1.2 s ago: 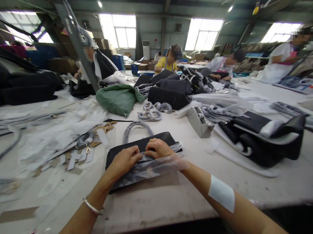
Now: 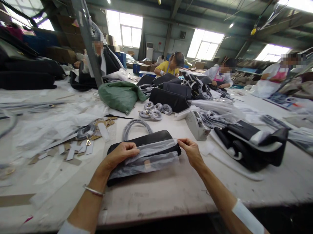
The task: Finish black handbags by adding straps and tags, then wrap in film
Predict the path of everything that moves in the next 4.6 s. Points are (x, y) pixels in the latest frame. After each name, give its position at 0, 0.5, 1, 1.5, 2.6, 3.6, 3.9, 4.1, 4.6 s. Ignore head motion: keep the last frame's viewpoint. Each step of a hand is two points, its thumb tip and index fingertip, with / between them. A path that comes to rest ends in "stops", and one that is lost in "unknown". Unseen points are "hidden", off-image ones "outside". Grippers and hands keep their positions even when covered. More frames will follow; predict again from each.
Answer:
translucent plastic film strip: (147, 156) (145, 157) (152, 160) (158, 153) (154, 155) (150, 165) (149, 162) (155, 154) (154, 154)
left hand: (140, 151)/(132, 155) (140, 152)/(134, 156) (155, 165)/(152, 160) (168, 148)/(164, 151) (171, 148)/(169, 145) (180, 165)/(169, 164) (168, 160)/(164, 162) (163, 151)/(157, 155) (161, 149)/(156, 153)
right hand: (179, 142)/(178, 142) (157, 158)/(153, 144) (170, 136)/(161, 135) (187, 133)/(180, 128) (181, 142)/(174, 134) (175, 145)/(177, 147) (175, 145)/(179, 147) (178, 143)/(180, 145) (154, 170)/(153, 154)

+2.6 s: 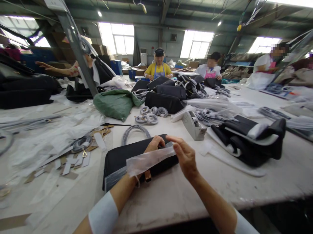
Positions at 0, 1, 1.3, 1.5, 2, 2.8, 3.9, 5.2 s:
translucent plastic film strip: (149, 161) (147, 171) (145, 169) (151, 159) (149, 160) (148, 159) (146, 163) (146, 166)
left hand: (167, 152)/(165, 148) (176, 168)/(166, 168) (164, 164)/(160, 166) (158, 155)/(153, 161) (155, 154)/(151, 159) (152, 151)/(147, 156) (125, 172)/(121, 178) (133, 190)/(133, 174)
right hand: (173, 145)/(168, 137) (171, 148)/(174, 150) (171, 148)/(175, 149) (174, 146)/(176, 147) (150, 177)/(149, 159) (167, 160)/(160, 160) (177, 171)/(170, 164) (138, 191)/(130, 173)

